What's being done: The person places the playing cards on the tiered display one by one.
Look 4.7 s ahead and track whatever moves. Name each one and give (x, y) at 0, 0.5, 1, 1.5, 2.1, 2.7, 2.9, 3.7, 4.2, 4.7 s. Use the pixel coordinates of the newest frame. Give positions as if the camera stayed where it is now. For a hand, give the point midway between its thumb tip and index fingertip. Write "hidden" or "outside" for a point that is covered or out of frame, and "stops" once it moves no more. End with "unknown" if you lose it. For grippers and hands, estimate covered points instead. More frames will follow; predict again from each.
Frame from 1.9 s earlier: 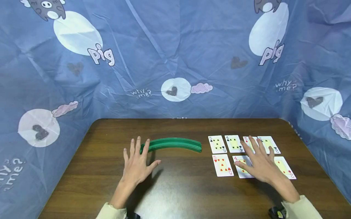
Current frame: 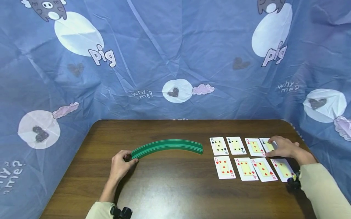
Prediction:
two of clubs playing card: (270, 147) (271, 147) (271, 146) (273, 146) (278, 146) (277, 144) (271, 139) (210, 127) (172, 131) (155, 135)
right hand: (261, 146) (263, 148) (265, 148) (264, 143) (268, 141) (274, 136) (269, 132) (210, 121) (174, 123) (156, 127)

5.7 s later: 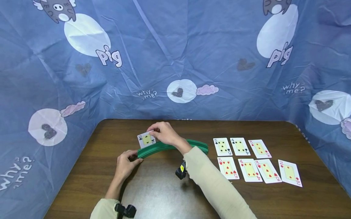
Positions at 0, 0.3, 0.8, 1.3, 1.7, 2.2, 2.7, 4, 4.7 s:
right hand: (148, 131) (149, 133) (149, 132) (162, 128) (181, 126) (213, 130) (239, 139) (278, 167) (280, 168)

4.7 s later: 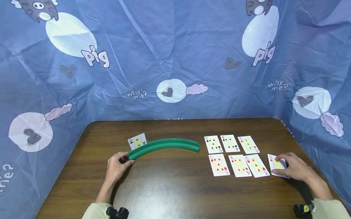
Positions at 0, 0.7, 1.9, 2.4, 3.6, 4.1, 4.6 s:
two of diamonds playing card: (279, 166) (279, 166) (278, 166) (279, 164) (275, 157) (241, 144) (209, 142)
right hand: (268, 163) (267, 163) (269, 162) (272, 161) (275, 149) (242, 137) (211, 134)

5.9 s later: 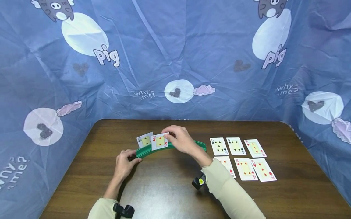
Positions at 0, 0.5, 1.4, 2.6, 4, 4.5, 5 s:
two of diamonds playing card: (160, 141) (149, 145) (147, 147) stops
right hand: (162, 133) (151, 137) (148, 140) (150, 138) (202, 130) (220, 130) (234, 133)

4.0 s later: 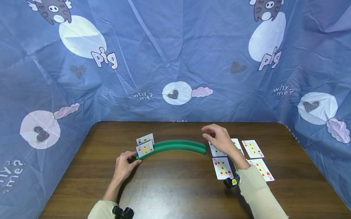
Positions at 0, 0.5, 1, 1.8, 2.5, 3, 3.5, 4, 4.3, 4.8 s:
right hand: (200, 131) (218, 131) (231, 133) (244, 143) (244, 149) (246, 150) stops

